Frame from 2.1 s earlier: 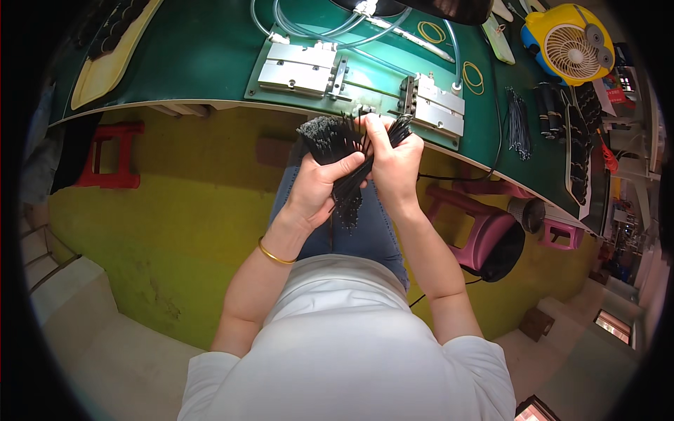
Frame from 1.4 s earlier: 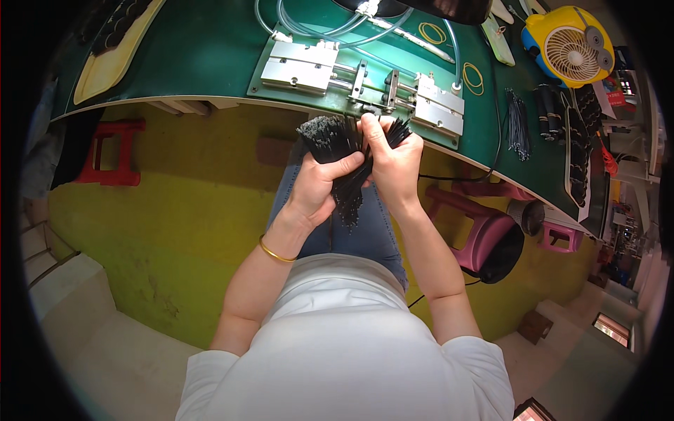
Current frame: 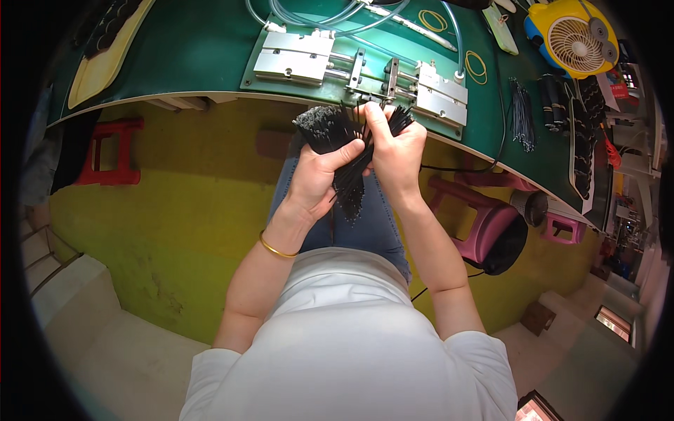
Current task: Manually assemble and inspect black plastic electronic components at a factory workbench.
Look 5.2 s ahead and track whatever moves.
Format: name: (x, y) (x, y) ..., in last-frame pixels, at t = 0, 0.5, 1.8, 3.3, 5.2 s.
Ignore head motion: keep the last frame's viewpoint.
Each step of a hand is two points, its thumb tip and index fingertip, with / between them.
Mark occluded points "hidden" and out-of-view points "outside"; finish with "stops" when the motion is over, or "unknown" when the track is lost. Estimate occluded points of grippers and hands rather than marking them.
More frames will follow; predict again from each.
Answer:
large bundle of thin black wires: (333, 145) (335, 143) (335, 142) (337, 145) (337, 219)
small bunch of thin black wires: (397, 124) (399, 122) (399, 124) (396, 122) (446, 244)
left hand: (360, 142)/(364, 133) (362, 139)/(368, 130) (362, 139)/(366, 127) (365, 142)/(366, 135) (356, 204)/(358, 200)
right hand: (370, 105)/(358, 118) (371, 104)/(361, 120) (368, 106)/(359, 117) (370, 104)/(357, 114) (422, 194)/(410, 208)

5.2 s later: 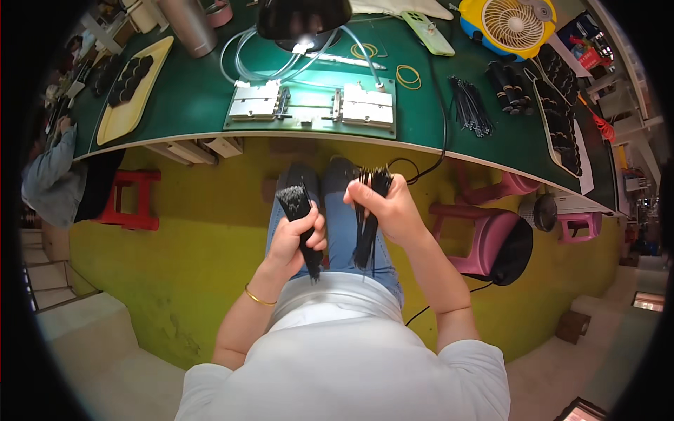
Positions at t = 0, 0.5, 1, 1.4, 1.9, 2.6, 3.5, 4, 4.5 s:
large bundle of thin black wires: (301, 223) (300, 213) (257, 244) (246, 264) (251, 241) (304, 263) (319, 258) (316, 268) (329, 260)
small bunch of thin black wires: (370, 214) (368, 227) (329, 259) (314, 300) (339, 263) (464, 103) stops
left hand: (315, 209)/(318, 206) (332, 206)/(335, 208) (290, 243)/(295, 246) (283, 266)/(282, 260) (294, 243)/(291, 234) (324, 254)/(326, 250) (340, 250)/(342, 246) (333, 273)/(337, 271) (339, 264)/(340, 255)
right hand: (353, 182)/(350, 198) (335, 223)/(342, 233) (296, 254)/(305, 262) (283, 273)/(294, 295) (303, 243)/(320, 262) (584, 50)/(586, 41) (406, 100)/(397, 63) (319, 260)/(299, 259) (316, 219)/(308, 220)

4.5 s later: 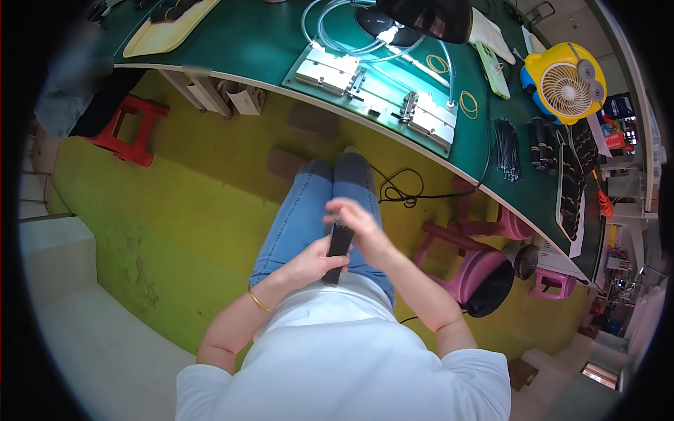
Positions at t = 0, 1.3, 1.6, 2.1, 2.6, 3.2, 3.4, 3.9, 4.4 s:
large bundle of thin black wires: (338, 250) (347, 156) (344, 150) (343, 144) (348, 150) (342, 148) stops
left hand: (349, 257)/(350, 248) (369, 160)/(370, 154) (364, 150)/(364, 150) (364, 148)/(363, 145) (371, 156)/(370, 147) (364, 150)/(366, 146) stops
right hand: (343, 207)/(329, 205) (370, 133)/(362, 139) (370, 124)/(360, 129) (375, 120)/(361, 125) (372, 124)/(364, 135) (372, 123)/(361, 129) (374, 121)/(361, 127) stops

